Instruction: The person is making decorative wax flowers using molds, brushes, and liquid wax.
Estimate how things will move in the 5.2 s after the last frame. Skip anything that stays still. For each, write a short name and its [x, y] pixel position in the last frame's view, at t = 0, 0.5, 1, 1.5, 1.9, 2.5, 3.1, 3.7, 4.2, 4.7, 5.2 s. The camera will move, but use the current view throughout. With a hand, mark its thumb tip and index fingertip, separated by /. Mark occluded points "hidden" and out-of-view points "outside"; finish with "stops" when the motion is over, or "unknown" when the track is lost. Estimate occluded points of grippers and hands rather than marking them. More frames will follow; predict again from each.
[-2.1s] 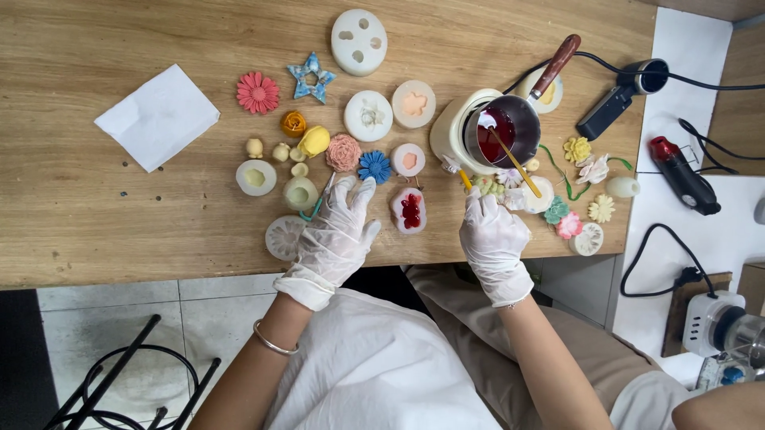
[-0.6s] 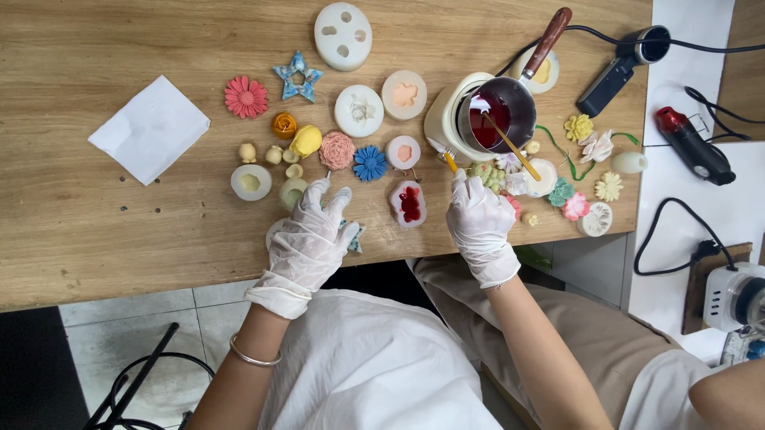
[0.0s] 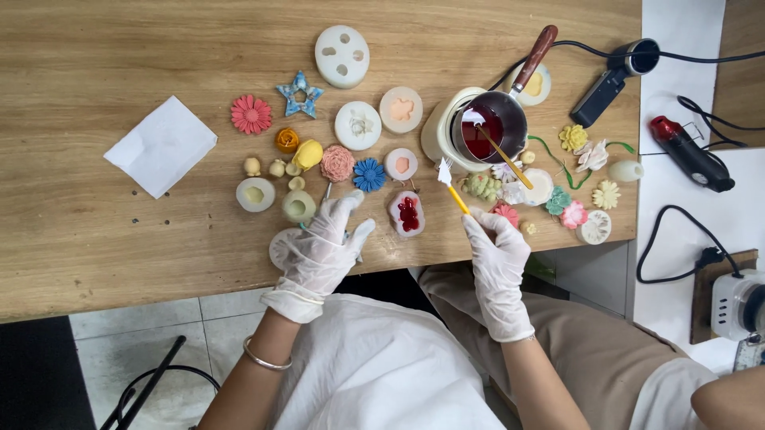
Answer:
yellow-handled spatula with white tip: [457, 198] [471, 211] [513, 186] [512, 167] [511, 177] [533, 143] [502, 163] [499, 168] [506, 164] [492, 183] [453, 223]
left hand: [371, 227]/[359, 196] [441, 223]/[450, 194] [400, 221]/[404, 207] [381, 202]/[387, 189] [379, 197]/[388, 186] [485, 158]/[484, 143] [521, 130]/[528, 126] [482, 117]/[489, 114] [465, 152]/[469, 133] [462, 187]/[477, 145] [311, 259]/[296, 229]
right hand: [465, 220]/[473, 211] [478, 233]/[478, 228] [516, 209]/[517, 205] [520, 189]/[509, 188] [516, 199]/[507, 202] [534, 178]/[528, 175] [499, 189]/[500, 181] [501, 198]/[497, 192] [505, 186]/[514, 177] [500, 208]/[507, 192] [466, 241]/[466, 229]

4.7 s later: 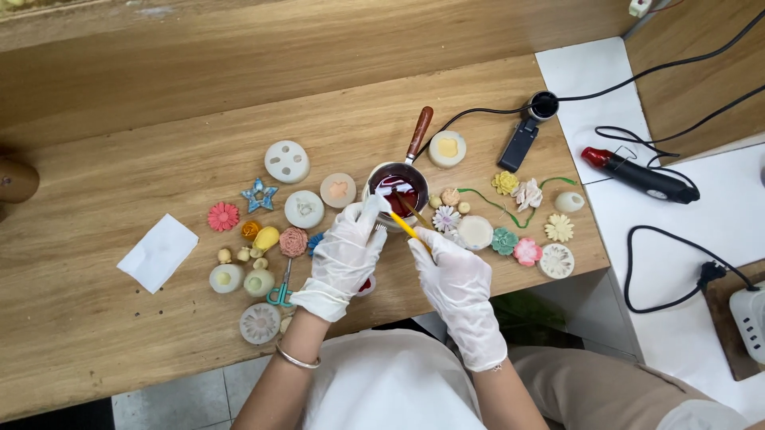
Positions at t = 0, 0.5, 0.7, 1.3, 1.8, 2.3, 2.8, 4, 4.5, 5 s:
yellow-handled spatula with white tip: [404, 226] [406, 270] [390, 263] stops
long gold spoon: [415, 213] [415, 213] [415, 213] [399, 186] [421, 193] [419, 198] [398, 251] [416, 194] [417, 193] [405, 245]
left hand: [382, 234]/[383, 199] [287, 324]/[273, 299] [284, 316]/[270, 290] [260, 326]/[247, 302] [273, 314]/[261, 292] [273, 318]/[263, 297] [276, 323]/[265, 304] [273, 324]/[262, 302] [272, 324]/[264, 303] [277, 317]/[267, 297]
right hand: [413, 244]/[419, 230] [425, 281]/[427, 271] [433, 264]/[441, 242] [418, 168]/[412, 165] [453, 185]/[443, 184] [462, 188]/[444, 187] [435, 240]/[421, 240] [452, 182]/[439, 184] [464, 185]/[447, 186] [446, 237]/[431, 237]

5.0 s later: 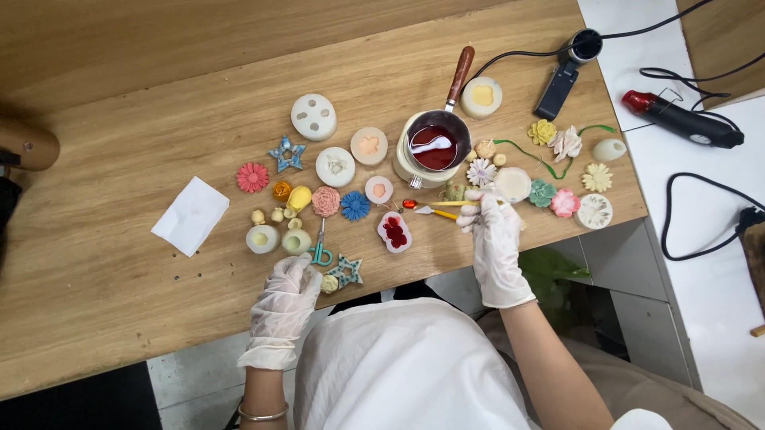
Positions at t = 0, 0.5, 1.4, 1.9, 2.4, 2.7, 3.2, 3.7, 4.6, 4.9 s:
long gold spoon: [449, 203] [425, 221] [414, 247] [485, 167] [464, 158] [454, 159] [455, 159] [424, 206] [409, 226] [461, 171]
left hand: [317, 278]/[306, 259] [301, 279]/[291, 258] [294, 273]/[288, 250] [301, 269]/[296, 247] [318, 270]/[309, 255] [352, 282]/[337, 260] [369, 284]/[352, 267] [381, 301]/[310, 275] [376, 237]/[369, 230] [374, 235]/[369, 230]
right hand: [488, 195]/[472, 196] [435, 224]/[430, 218] [423, 274]/[415, 248] [536, 186]/[519, 174] [494, 153]/[478, 151] [487, 149]/[468, 149] [500, 145]/[480, 147] [458, 188]/[441, 193] [422, 238]/[412, 226] [490, 175]/[474, 169]

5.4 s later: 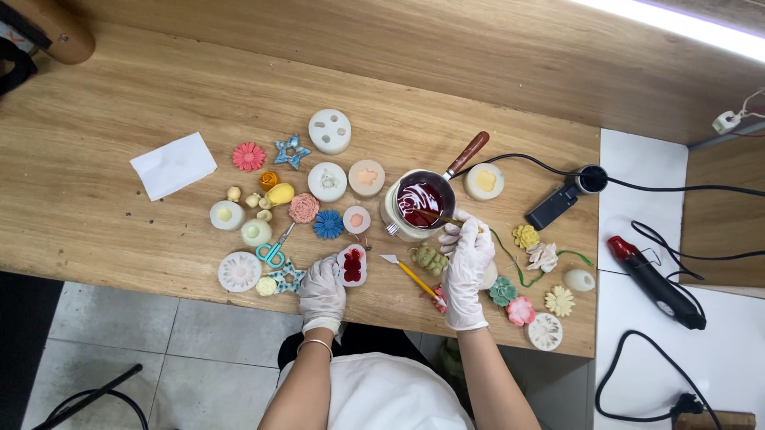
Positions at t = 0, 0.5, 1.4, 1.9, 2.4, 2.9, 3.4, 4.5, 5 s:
long gold spoon: [447, 219] [452, 220] [380, 260] [388, 265] [451, 221] [441, 218] [436, 232] [371, 265] [448, 220]
right hand: [474, 220]/[459, 215] [497, 231]/[479, 224] [409, 255]/[396, 255] [431, 256]/[412, 259] [490, 230]/[471, 221] [476, 224]/[459, 218] [486, 241]/[463, 233] [379, 288]/[377, 272] [492, 231]/[476, 225]

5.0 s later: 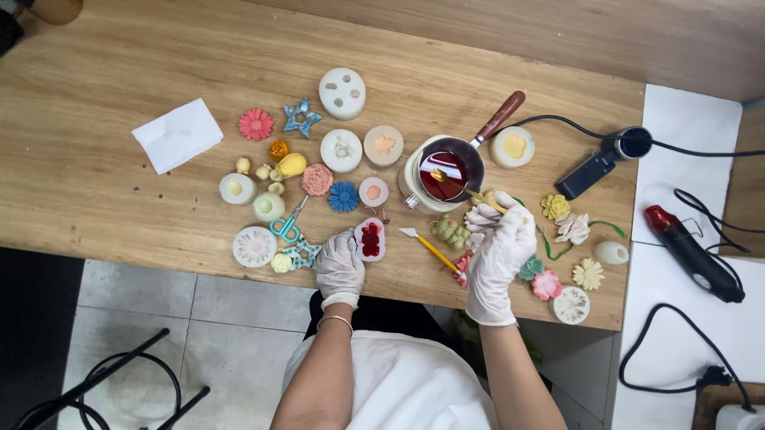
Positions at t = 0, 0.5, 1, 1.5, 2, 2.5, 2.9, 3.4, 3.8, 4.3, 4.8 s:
long gold spoon: [473, 195] [467, 193] [472, 202] [410, 240] [395, 245] [475, 194] [471, 192] [464, 203] [411, 237] [385, 245] [478, 201]
right hand: [523, 208]/[505, 200] [503, 199]/[487, 193] [531, 219]/[507, 209] [452, 240]/[435, 237] [405, 267]/[401, 252] [514, 205]/[499, 196] [507, 192]/[490, 190] [523, 214]/[502, 207] [456, 236]/[437, 233] [398, 266]/[393, 249] [516, 218]/[496, 206]

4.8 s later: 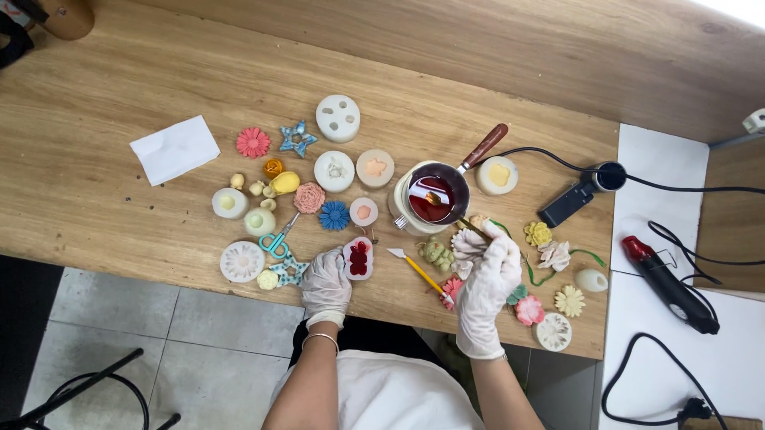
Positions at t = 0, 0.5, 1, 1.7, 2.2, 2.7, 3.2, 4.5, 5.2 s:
long gold spoon: [466, 222] [451, 210] [451, 221] [392, 263] [434, 251] [458, 209] [463, 211] [388, 256] [457, 205]
right hand: [502, 239]/[483, 228] [491, 214]/[474, 212] [505, 232]/[482, 225] [420, 259]/[407, 257] [472, 246]/[444, 246] [495, 208]/[478, 204] [513, 218]/[492, 213] [441, 246]/[420, 248] [503, 205]/[484, 205]

